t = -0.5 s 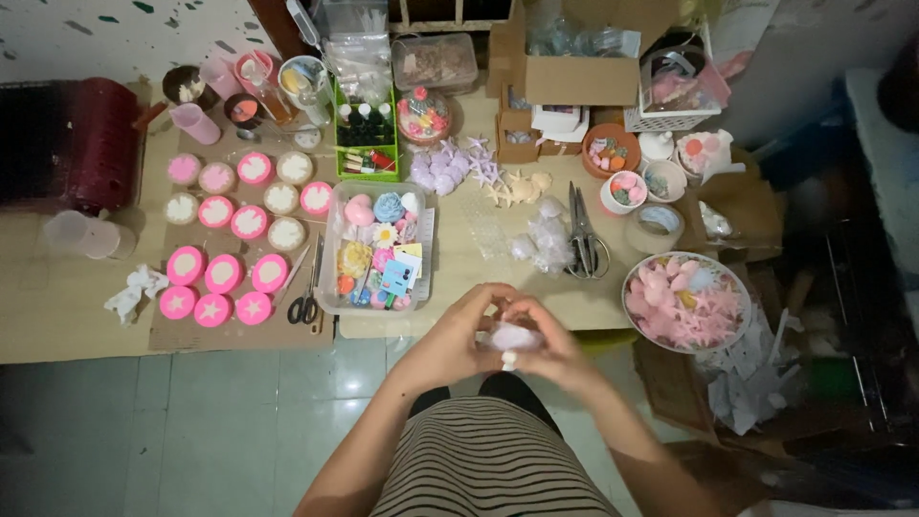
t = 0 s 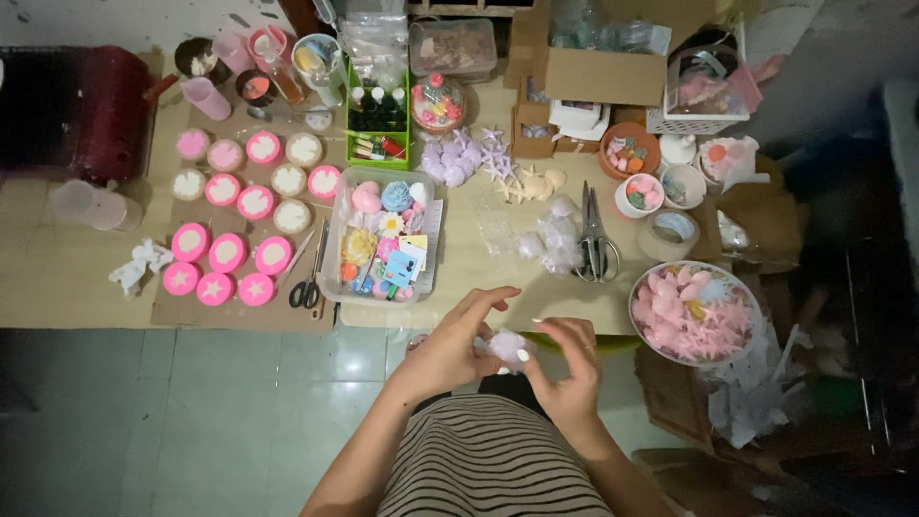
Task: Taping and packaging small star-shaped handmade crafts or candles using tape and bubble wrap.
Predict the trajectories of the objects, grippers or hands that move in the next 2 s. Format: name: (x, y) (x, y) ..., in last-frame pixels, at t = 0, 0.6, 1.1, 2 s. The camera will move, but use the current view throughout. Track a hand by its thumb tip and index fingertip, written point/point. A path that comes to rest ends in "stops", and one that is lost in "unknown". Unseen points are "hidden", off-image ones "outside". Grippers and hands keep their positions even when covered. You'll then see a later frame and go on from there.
lilac craft wrapped in clear plastic: (505, 346) (544, 218) (537, 201) hidden
clear bubble wrap piece: (498, 234) (498, 234) (483, 188) (430, 233)
left hand: (495, 368)/(519, 292) (465, 328)/(447, 287) (407, 331)/(391, 312) (452, 269)/(451, 253)
right hand: (523, 353)/(537, 314) (548, 212)/(553, 206) (493, 247)/(489, 223) (503, 177)/(505, 165)

